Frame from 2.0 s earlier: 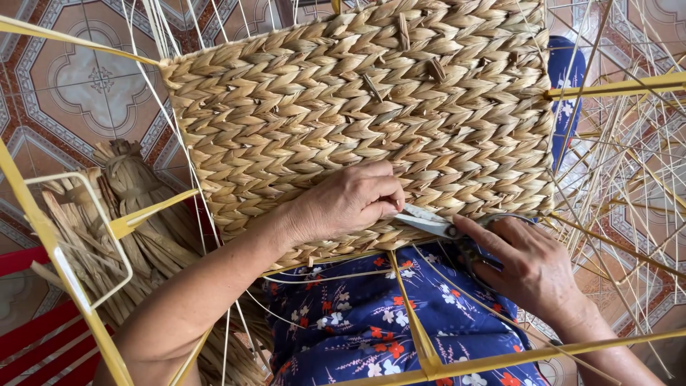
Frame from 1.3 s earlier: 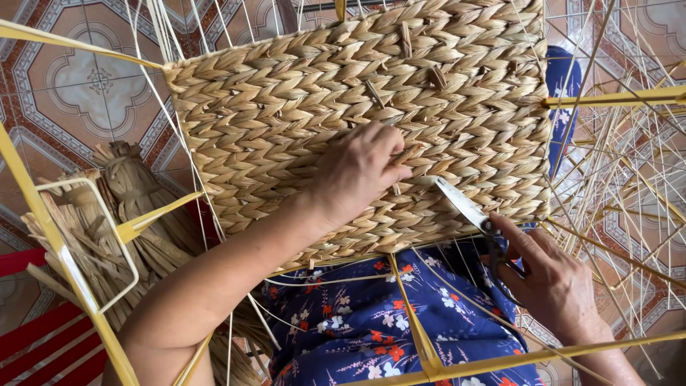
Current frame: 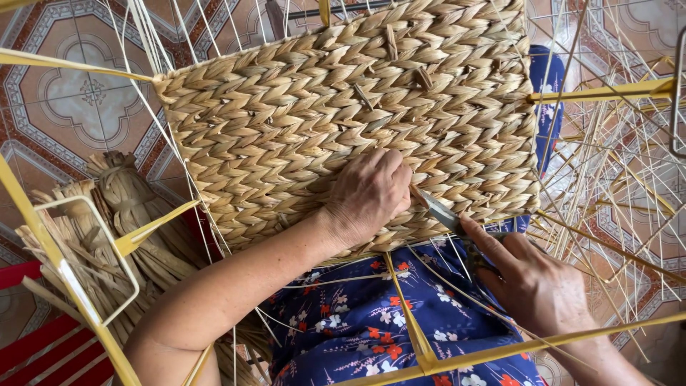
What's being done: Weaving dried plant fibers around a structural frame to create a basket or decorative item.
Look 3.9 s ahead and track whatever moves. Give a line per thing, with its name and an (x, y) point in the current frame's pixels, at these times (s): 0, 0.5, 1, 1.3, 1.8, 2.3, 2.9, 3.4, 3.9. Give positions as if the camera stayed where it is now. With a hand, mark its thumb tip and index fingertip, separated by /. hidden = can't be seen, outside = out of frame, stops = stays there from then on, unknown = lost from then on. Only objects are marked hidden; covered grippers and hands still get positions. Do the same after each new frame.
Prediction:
yellow wire basket frame with woven base: (352, 139) (353, 136) (360, 134) (358, 135) (357, 134) (366, 136) (380, 140) stops
black-handled metal scissors: (461, 231) (514, 222) (512, 219) (515, 215) (497, 219) (512, 221) (538, 216) (530, 204) (523, 198)
left hand: (399, 182)/(392, 182) (408, 178)/(404, 177) (413, 181)/(422, 168) (412, 181)/(423, 167) (411, 181)/(421, 170) (439, 180)/(475, 151) (493, 140)/(494, 132) (487, 134)/(498, 119) (506, 142)/(496, 134)
right hand: (476, 275)/(458, 218) (510, 262)/(523, 211) (512, 261)/(526, 211) (511, 259)/(521, 205) (492, 257)/(506, 208) (507, 263)/(523, 208) (523, 257)/(553, 213) (521, 244)/(544, 201) (513, 237)/(535, 193)

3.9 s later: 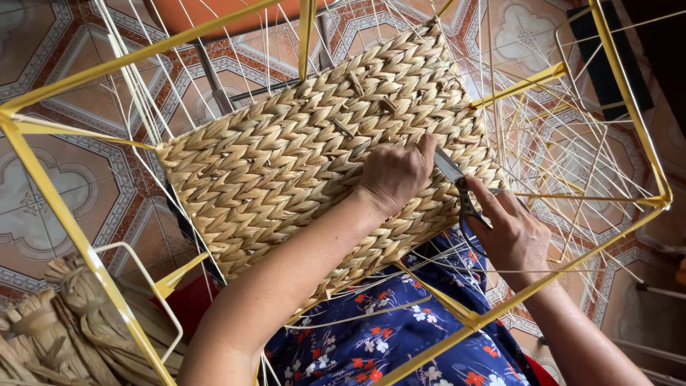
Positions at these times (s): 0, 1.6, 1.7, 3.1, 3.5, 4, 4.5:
yellow wire basket frame with woven base: (332, 169) (245, 93) (257, 96) (301, 216) (303, 183) (289, 165) (283, 175)
black-handled metal scissors: (462, 187) (538, 146) (513, 161) (525, 219) (523, 242) (564, 234) (525, 200)
left hand: (431, 144)/(422, 139) outside outside outside/(47, 354) outside/(81, 328) (73, 356)/(85, 308) (58, 346)/(89, 315)
right hand: (466, 222)/(469, 179) (506, 177)/(546, 145) (494, 191)/(535, 144) (521, 248)/(550, 189) (515, 261)/(537, 229) (551, 233)/(556, 223) (514, 208)/(535, 198)

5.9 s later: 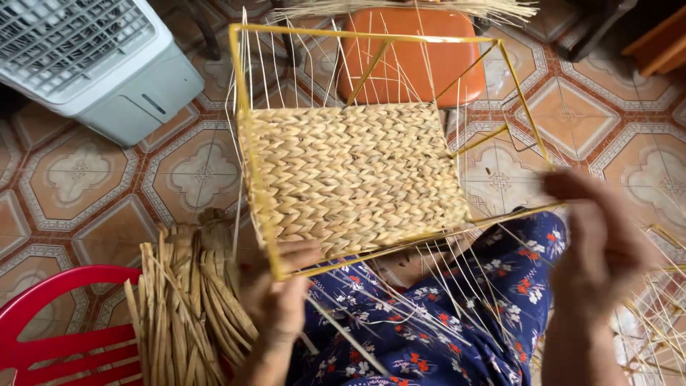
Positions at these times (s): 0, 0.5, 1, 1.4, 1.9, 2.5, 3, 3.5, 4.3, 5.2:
yellow wire basket frame with woven base: (359, 172) (345, 158) (365, 127) (405, 185) (387, 232) (410, 194) (410, 178) stops
left hand: (293, 270)/(305, 260) (435, 295)/(440, 278) (488, 301)/(490, 261) (305, 274)/(308, 260) (219, 204)/(243, 210) (275, 213)/(298, 209) (275, 216)/(275, 200) (303, 212)/(289, 191) (294, 202)/(297, 210) (286, 208)/(293, 211)
right hand: (564, 206)/(558, 177) (312, 78)/(304, 57) (405, 110)/(424, 131) (567, 174)/(579, 187) (570, 220)/(550, 175) (534, 144)/(508, 147) (570, 164)/(567, 156) (361, 264)/(353, 254) (318, 169)/(313, 167) (323, 162)/(316, 163)

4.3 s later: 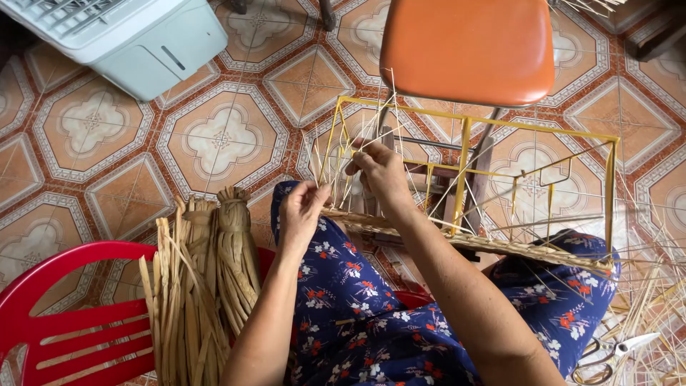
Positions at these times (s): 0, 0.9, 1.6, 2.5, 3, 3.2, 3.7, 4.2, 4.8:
left hand: (329, 189)/(329, 197) (316, 191)/(322, 194) (317, 156)/(319, 165) (355, 144)/(354, 162) (357, 146)/(359, 150) (343, 160)/(355, 154) (338, 221)/(341, 191) (333, 210)/(337, 185) (353, 213)/(352, 207)
right hand: (360, 156)/(354, 152) (369, 150)/(361, 149) (373, 150)/(367, 153) (377, 153)/(369, 148) (368, 156)/(362, 158) (335, 203)/(346, 197) (333, 214)/(340, 210) (339, 203)/(337, 199) (364, 165)/(356, 181)

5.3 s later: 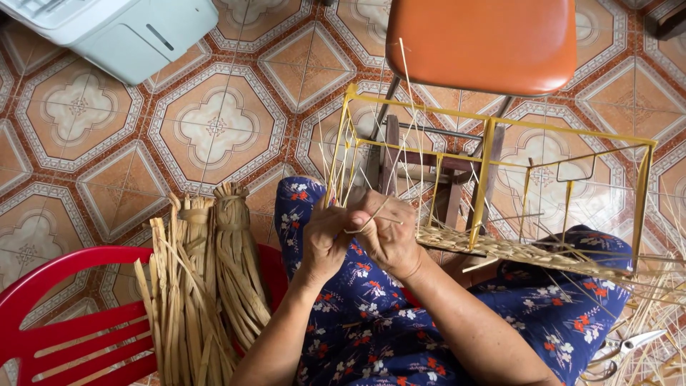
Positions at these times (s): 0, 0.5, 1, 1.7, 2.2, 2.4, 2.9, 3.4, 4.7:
left hand: (360, 220)/(363, 218) (364, 199)/(364, 202) (360, 206)/(368, 204) (362, 204)/(363, 203) (361, 195)/(363, 198) (359, 196)/(362, 194) (385, 207)/(379, 208) (384, 208)/(381, 212) (393, 194)/(393, 193)
right hand: (358, 208)/(356, 218) (366, 135)/(357, 169) (371, 149)/(359, 180) (365, 130)/(356, 163) (405, 139)/(409, 126) (389, 180)/(401, 189) (391, 147)/(394, 139) (406, 158)/(409, 161) (412, 177)/(419, 161)

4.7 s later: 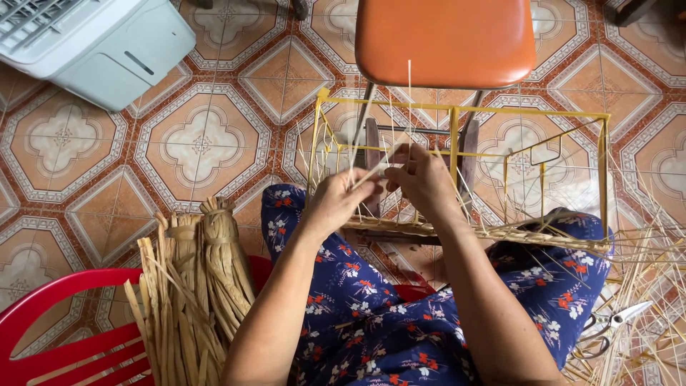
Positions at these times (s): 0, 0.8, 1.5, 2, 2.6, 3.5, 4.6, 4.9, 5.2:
yellow wire basket frame with woven base: (453, 177) (453, 174) (450, 175) (449, 167) (451, 173) (456, 171) (447, 171) (449, 169) (441, 169)
left hand: (372, 190)/(373, 190) (378, 170)/(385, 181) (398, 206)/(389, 202) (413, 201)/(400, 206) (411, 199)/(405, 200) (418, 220)/(411, 222) (395, 151)/(395, 152) (382, 137)/(379, 134) (406, 152)/(382, 125)
right hand: (389, 171)/(395, 156) (427, 245)/(428, 226) (413, 164)/(412, 162) (444, 180)/(444, 173) (438, 184)/(445, 168) (441, 183)/(440, 182) (449, 197)/(448, 195) (451, 191)/(446, 190) (450, 168)/(447, 173)

